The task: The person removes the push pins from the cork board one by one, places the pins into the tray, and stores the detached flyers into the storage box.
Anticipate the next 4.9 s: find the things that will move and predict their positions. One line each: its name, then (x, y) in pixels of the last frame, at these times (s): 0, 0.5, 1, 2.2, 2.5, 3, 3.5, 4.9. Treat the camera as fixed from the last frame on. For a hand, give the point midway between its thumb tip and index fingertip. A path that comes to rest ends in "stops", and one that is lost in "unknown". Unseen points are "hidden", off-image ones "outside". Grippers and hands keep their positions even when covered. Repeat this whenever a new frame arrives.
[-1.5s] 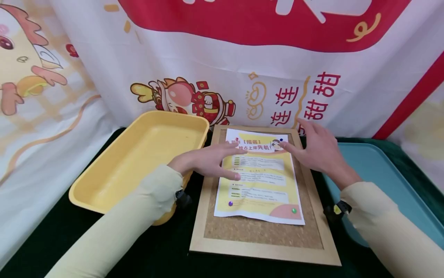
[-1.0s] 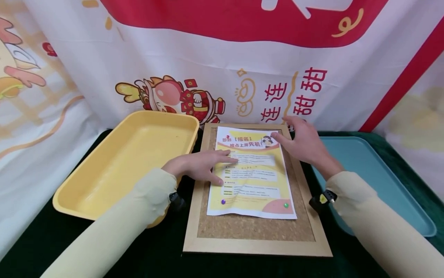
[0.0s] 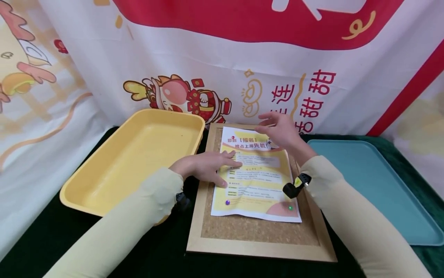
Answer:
right hand: (253, 122) (241, 127) (233, 133) (231, 137) stops

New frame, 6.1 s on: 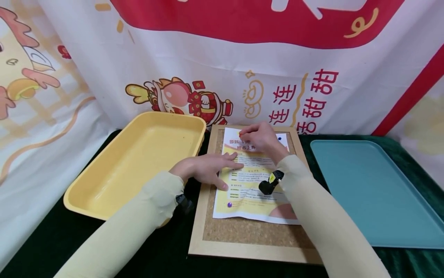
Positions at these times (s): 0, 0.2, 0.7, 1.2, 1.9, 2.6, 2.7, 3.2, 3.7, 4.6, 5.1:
red push pin: (241, 135) (244, 135) (252, 134) (262, 134) (273, 135) (280, 132) (281, 133) (289, 132) (292, 132) (306, 130) (313, 131)
right hand: (237, 136) (240, 135) (249, 132) (258, 133) (269, 133) (276, 129) (277, 129) (285, 128) (288, 129) (302, 125) (309, 125)

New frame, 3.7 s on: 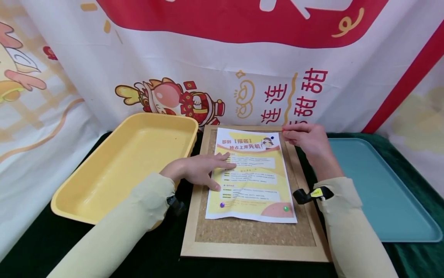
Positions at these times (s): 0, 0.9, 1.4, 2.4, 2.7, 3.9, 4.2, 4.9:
red push pin: (284, 131) (298, 129) (304, 129) (307, 132) (311, 133) (318, 145) (318, 148) (318, 152)
right hand: (280, 128) (294, 124) (300, 124) (303, 128) (305, 128) (314, 140) (316, 143) (317, 146)

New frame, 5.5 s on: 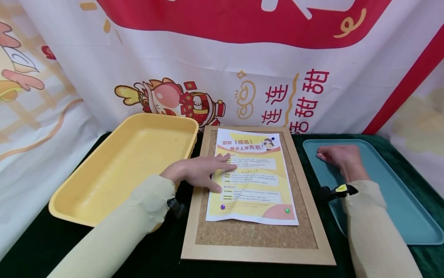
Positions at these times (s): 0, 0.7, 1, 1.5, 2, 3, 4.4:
right hand: (316, 148) (316, 147) (315, 147) (317, 147) (314, 140) (284, 133) (275, 141)

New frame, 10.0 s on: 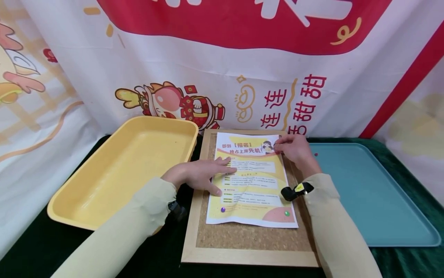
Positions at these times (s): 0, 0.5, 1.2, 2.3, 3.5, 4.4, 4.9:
blue push pin: (275, 145) (275, 147) (277, 148) (303, 140) (321, 146) (320, 158) (320, 158)
right hand: (271, 145) (272, 148) (272, 147) (298, 138) (319, 144) (319, 155) (319, 155)

